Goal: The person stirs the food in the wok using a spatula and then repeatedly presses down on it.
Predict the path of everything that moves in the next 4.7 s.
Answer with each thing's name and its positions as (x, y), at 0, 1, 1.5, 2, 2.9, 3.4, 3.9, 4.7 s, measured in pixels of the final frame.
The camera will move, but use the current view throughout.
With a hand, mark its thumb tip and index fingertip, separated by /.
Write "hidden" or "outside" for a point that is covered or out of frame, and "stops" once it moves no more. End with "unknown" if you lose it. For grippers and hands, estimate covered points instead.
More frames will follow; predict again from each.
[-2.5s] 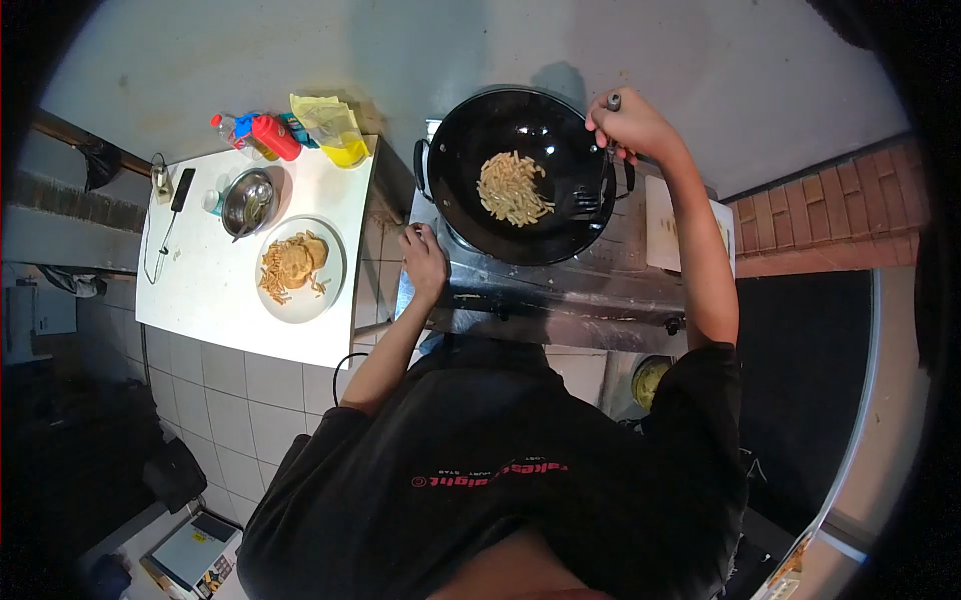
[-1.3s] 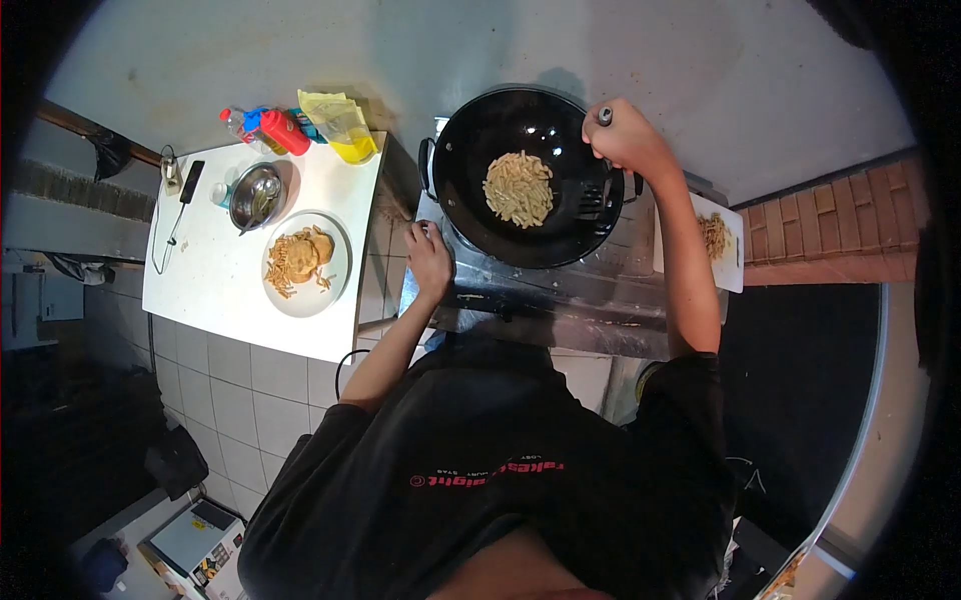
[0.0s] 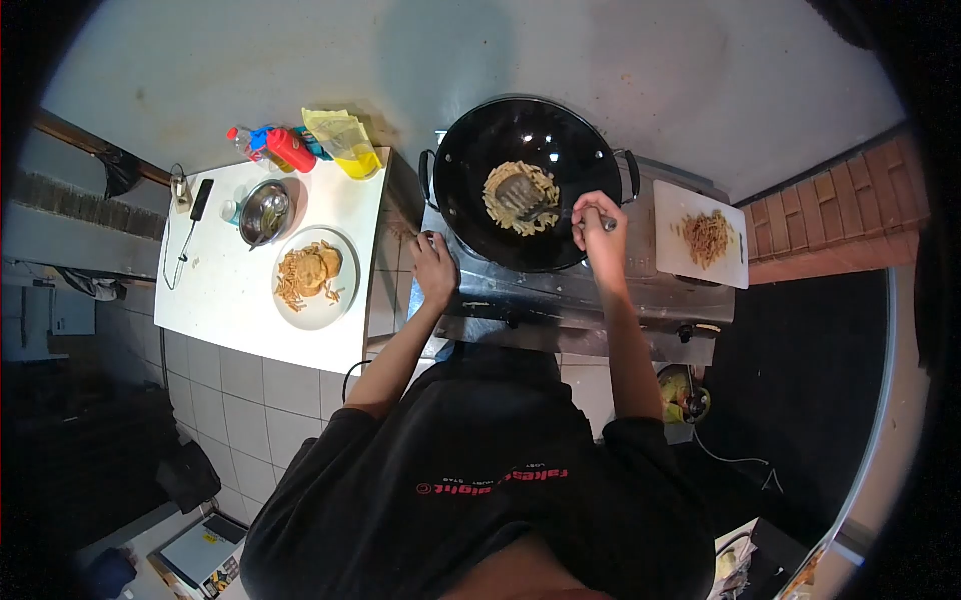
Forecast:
slotted metal spatula: (541, 206) (538, 206) (547, 185) (545, 176) (549, 188) (541, 211) (526, 194) (553, 184)
right hand: (581, 207)/(573, 210) (573, 210)/(564, 216) (562, 242)/(559, 240) (561, 248)/(553, 245) (581, 199)/(574, 208) (565, 225)/(557, 235) (563, 181)/(554, 189) (601, 167)/(593, 172)

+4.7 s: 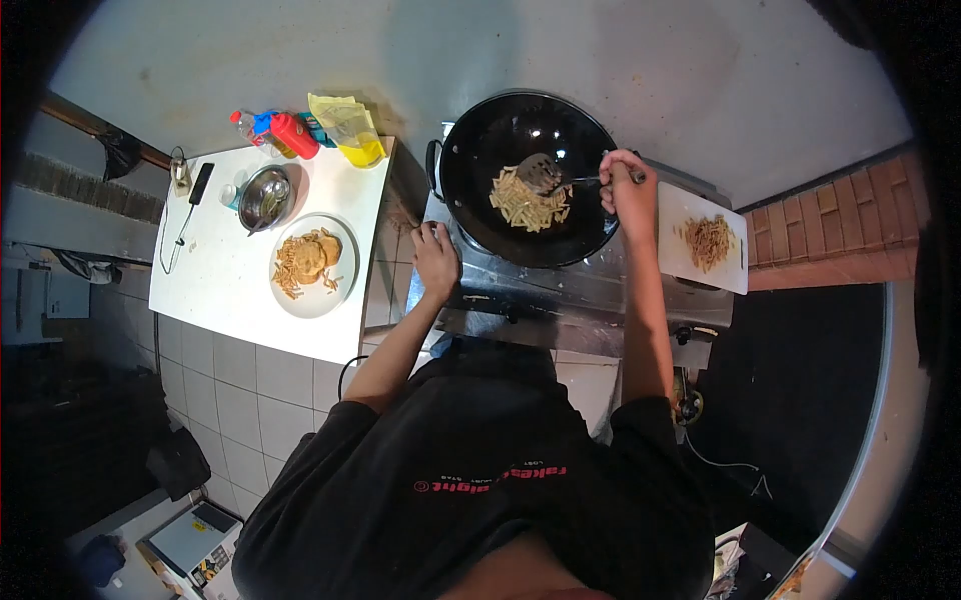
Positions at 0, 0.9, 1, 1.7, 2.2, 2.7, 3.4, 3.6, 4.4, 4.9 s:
slotted metal spatula: (562, 180) (590, 168) (594, 165) (598, 184) (600, 197) (571, 178) (575, 155) (568, 160) (575, 155) (581, 166)
right hand: (610, 165)/(602, 170) (605, 133)/(603, 142) (605, 132)/(602, 139) (589, 127)/(585, 129) (595, 133)/(587, 134) (585, 137)/(580, 141) (596, 143)/(591, 144) (590, 148)/(585, 149) (595, 169)/(590, 169) (595, 231)/(576, 216)

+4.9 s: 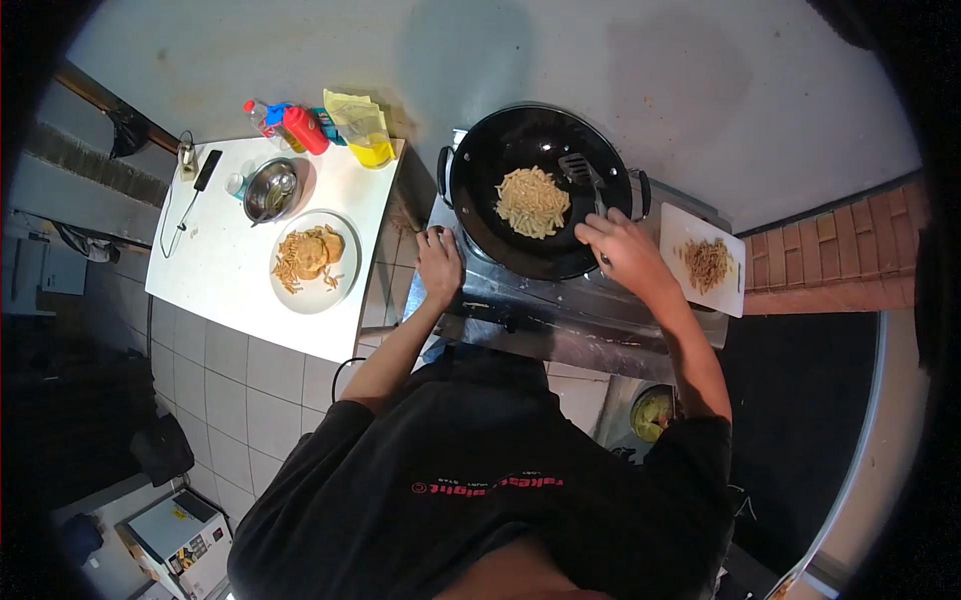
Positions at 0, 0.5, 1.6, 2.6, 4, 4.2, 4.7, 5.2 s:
slotted metal spatula: (590, 183) (591, 172) (588, 179) (581, 191) (592, 201) (596, 194) (581, 212) (642, 221)
right hand: (599, 247)/(582, 231) (593, 233)/(588, 226) (590, 233)/(585, 229) (591, 228)/(588, 232) (613, 224)/(609, 226) (624, 211)/(628, 217) (626, 231)/(634, 224) (673, 239)/(677, 237)

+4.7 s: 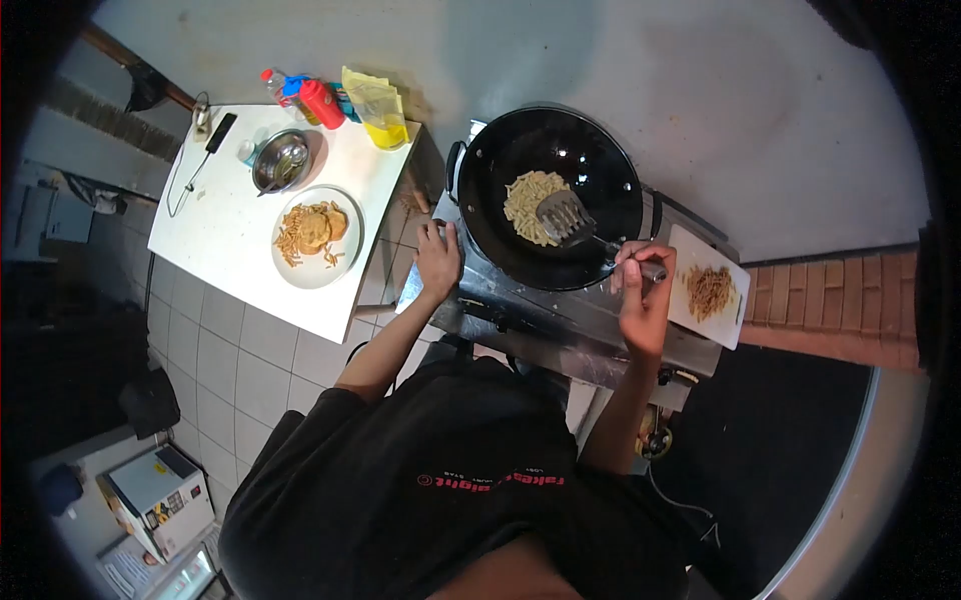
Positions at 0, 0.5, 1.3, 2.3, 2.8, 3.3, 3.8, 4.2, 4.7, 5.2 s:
slotted metal spatula: (586, 232) (647, 252) (624, 235) (603, 245) (590, 234) (603, 243) (599, 230) (600, 232) (600, 228) (606, 226)
right hand: (629, 259)/(638, 252) (675, 275)/(680, 273) (639, 186)/(649, 181) (610, 173)/(623, 165) (606, 176)/(616, 168) (611, 177)/(621, 174) (618, 180)/(626, 177) (614, 197)/(621, 193) (615, 193)/(623, 187) (622, 178)/(631, 176)

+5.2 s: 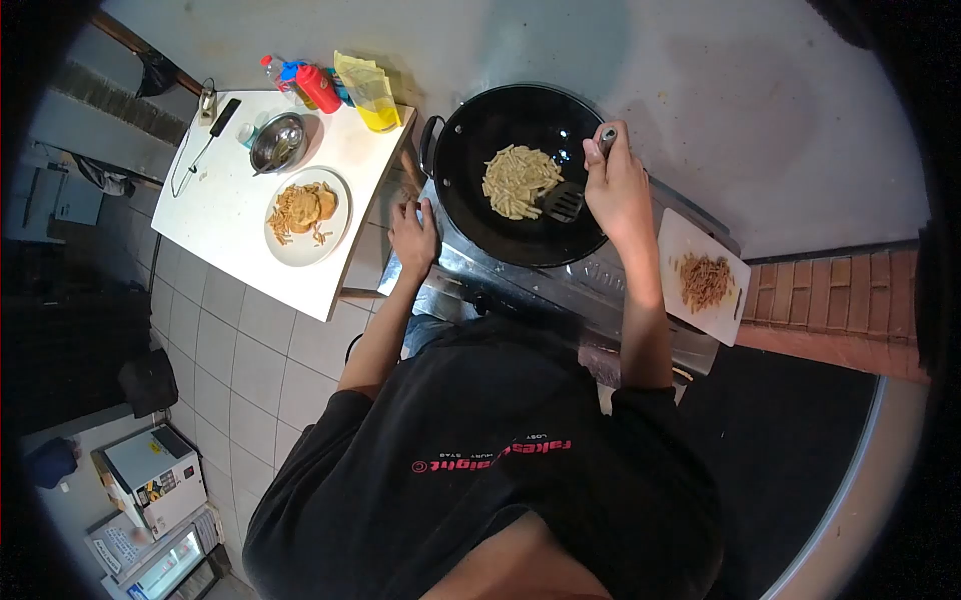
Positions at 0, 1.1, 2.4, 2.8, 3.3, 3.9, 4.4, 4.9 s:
slotted metal spatula: (575, 192) (569, 116) (545, 121) (568, 136) (578, 121) (558, 153) (566, 146) (566, 148)
right hand: (591, 141)/(602, 140) (588, 112)/(588, 111) (571, 118)/(564, 117) (588, 111)/(585, 116) (596, 115)/(596, 107) (573, 130)/(575, 135) (585, 155)/(587, 146) (587, 165)/(589, 157)

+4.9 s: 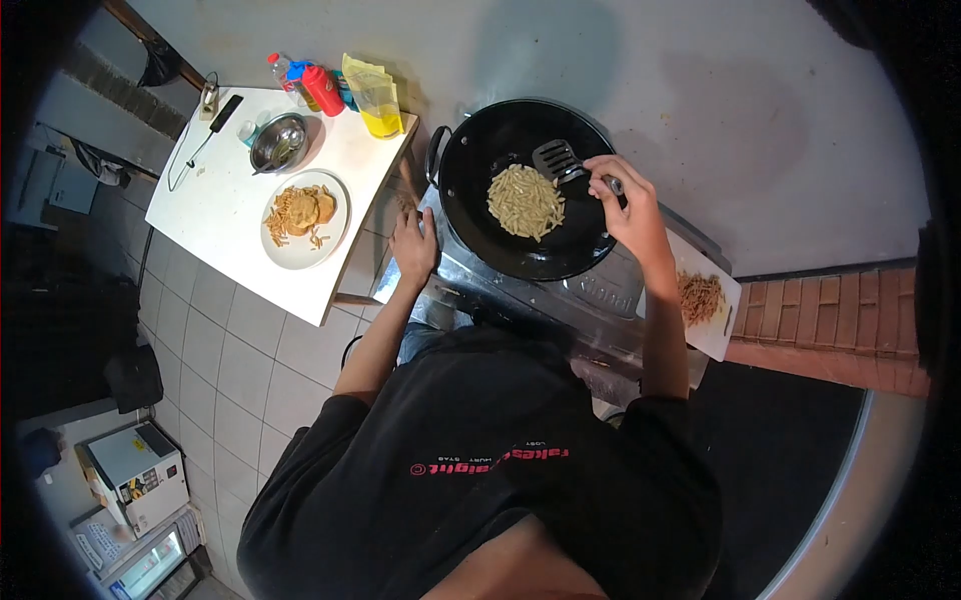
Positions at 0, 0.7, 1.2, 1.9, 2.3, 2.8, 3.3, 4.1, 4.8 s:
slotted metal spatula: (574, 167) (580, 173) (580, 175) (570, 189) (566, 193) (566, 199) (584, 210) (599, 186) (579, 192)
right hand: (593, 184)/(595, 176) (601, 216)/(597, 207) (598, 221)/(593, 215) (576, 255)/(567, 244) (570, 265)/(558, 255) (572, 279)/(558, 266) (582, 290)/(570, 276) (604, 145)/(618, 148) (582, 149)/(597, 151)

